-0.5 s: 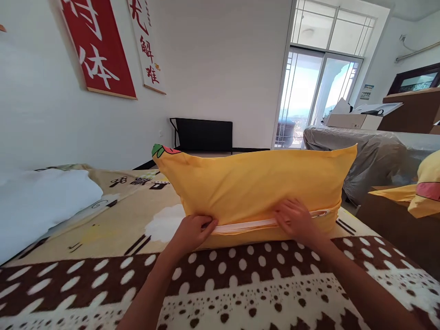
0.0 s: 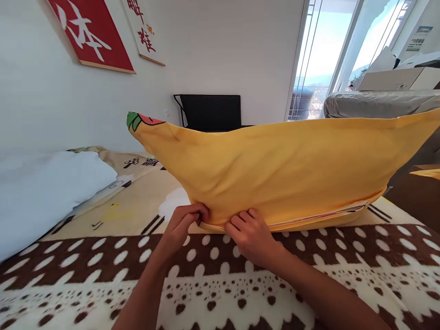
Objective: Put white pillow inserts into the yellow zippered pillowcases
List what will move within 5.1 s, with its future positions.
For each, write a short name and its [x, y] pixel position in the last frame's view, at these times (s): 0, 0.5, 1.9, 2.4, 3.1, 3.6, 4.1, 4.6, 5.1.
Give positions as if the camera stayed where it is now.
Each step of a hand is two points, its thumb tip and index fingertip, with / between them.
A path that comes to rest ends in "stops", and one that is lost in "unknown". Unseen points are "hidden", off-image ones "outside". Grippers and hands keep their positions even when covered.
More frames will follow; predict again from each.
pillow in yellow zippered pillowcase: [278, 176] [279, 173] [265, 172] [274, 170] [268, 172] [264, 169] [258, 168] [258, 168] [263, 167]
left hand: [199, 215]/[203, 224] [201, 216]/[202, 219] [208, 208]/[208, 212] [321, 215]/[322, 214] [349, 206]/[353, 202] [355, 213]/[354, 203] [362, 219]/[356, 203] [357, 214]/[354, 205] [348, 200]/[353, 197]
right hand: [237, 227]/[233, 231] [231, 229]/[217, 222] [363, 197]/[358, 195] [365, 197]/[362, 195] [362, 197]/[358, 195] stops

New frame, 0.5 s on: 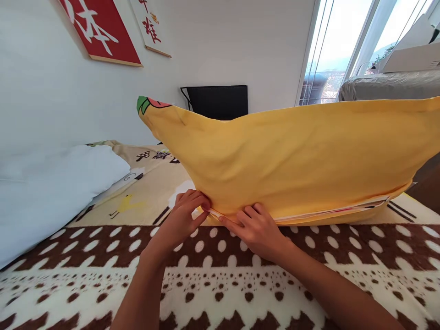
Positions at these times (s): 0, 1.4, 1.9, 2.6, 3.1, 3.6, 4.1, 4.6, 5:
pillow in yellow zippered pillowcase: [289, 167] [273, 166] [283, 164] [276, 166] [271, 162] [266, 162] [266, 162] [271, 160] [274, 157]
left hand: [207, 210]/[208, 212] [214, 202]/[214, 206] [334, 213]/[335, 211] [365, 203]/[371, 199] [373, 211]/[371, 200] [381, 218]/[374, 200] [374, 212]/[371, 202] [366, 197]/[371, 194] [373, 198]/[372, 200]
right hand: [237, 224]/[223, 216] [383, 194]/[377, 192] [386, 194]/[382, 191] [382, 194]/[376, 191] [384, 192]/[377, 191] [385, 192]/[378, 190] stops

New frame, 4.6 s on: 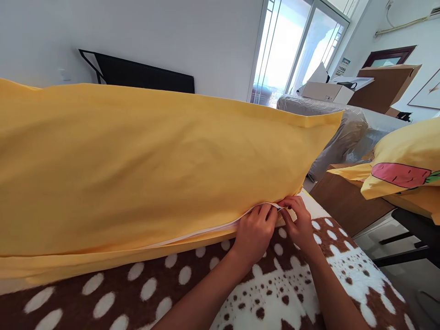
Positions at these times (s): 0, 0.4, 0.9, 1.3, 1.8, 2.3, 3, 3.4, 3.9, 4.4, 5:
pillow in yellow zippered pillowcase: [165, 176] [168, 172] [167, 173] [168, 173] [166, 173] [165, 174] [163, 176] [163, 179] [160, 184] [160, 182] [166, 185]
left hand: [269, 216]/[275, 211] [275, 217]/[274, 218] [270, 216]/[271, 221] [270, 215]/[271, 221] [274, 215]/[274, 221] [272, 216]/[273, 221] [267, 215]/[269, 218] [260, 219]/[262, 223] [245, 219]/[249, 229] [252, 220]/[251, 230] [223, 230]/[230, 224]
right hand: [283, 208]/[280, 208] [284, 210]/[281, 210] [282, 210]/[279, 210] [282, 211]/[278, 211] [282, 214]/[278, 211] [280, 213]/[278, 212] [278, 212]/[275, 212] [278, 210]/[276, 211] [280, 213]/[276, 211] [262, 224]/[256, 221] [260, 221]/[255, 220]

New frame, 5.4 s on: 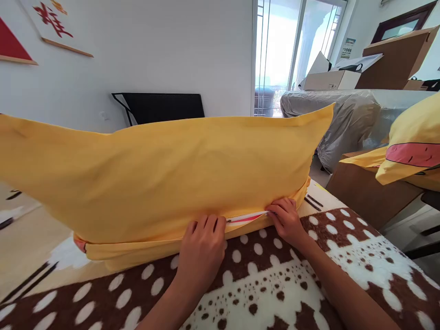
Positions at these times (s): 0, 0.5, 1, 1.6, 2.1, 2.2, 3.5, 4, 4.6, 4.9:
pillow in yellow zippered pillowcase: [192, 188] [192, 187] [190, 193] [191, 192] [194, 190] [195, 190] [200, 187] [203, 185] stops
left hand: [213, 231]/[220, 233] [191, 247]/[199, 249] [192, 247]/[204, 245] [166, 242]/[176, 240] [121, 244]/[128, 256] [109, 250]/[116, 263] [91, 243]/[103, 249] [110, 233]/[112, 238] [115, 234]/[116, 241] [109, 236]/[108, 244]
right hand: [272, 212]/[267, 212] [272, 215]/[266, 214] [212, 233]/[205, 236] [210, 229]/[203, 237] [203, 232]/[190, 236] [201, 237]/[189, 238] [136, 240]/[119, 239] [140, 235]/[130, 232] stops

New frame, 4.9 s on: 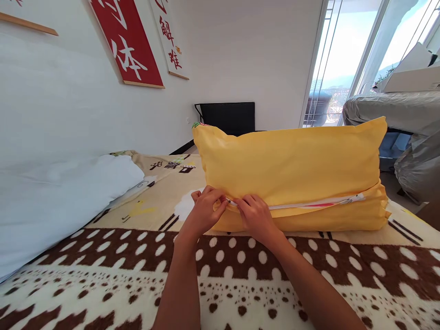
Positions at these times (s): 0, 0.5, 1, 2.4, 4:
left hand: [225, 201]/[223, 207] [218, 201]/[217, 206] [213, 198]/[212, 202] [220, 207]/[217, 208] [209, 222]/[205, 224]
right hand: [241, 207]/[234, 204] [242, 208]/[234, 205] [241, 209]/[233, 206] [236, 213]/[232, 211] [266, 217]/[262, 219]

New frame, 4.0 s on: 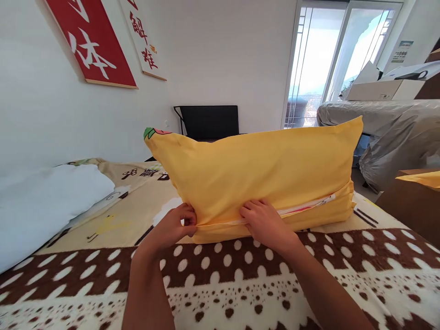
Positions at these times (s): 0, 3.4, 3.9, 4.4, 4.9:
pillow in yellow zippered pillowcase: [265, 183] [249, 245] [253, 250] [258, 262] [257, 248]
right hand: [250, 218]/[246, 220] [375, 229]/[371, 240] [386, 254]/[374, 261] [344, 256]/[332, 222] [312, 209]/[304, 192]

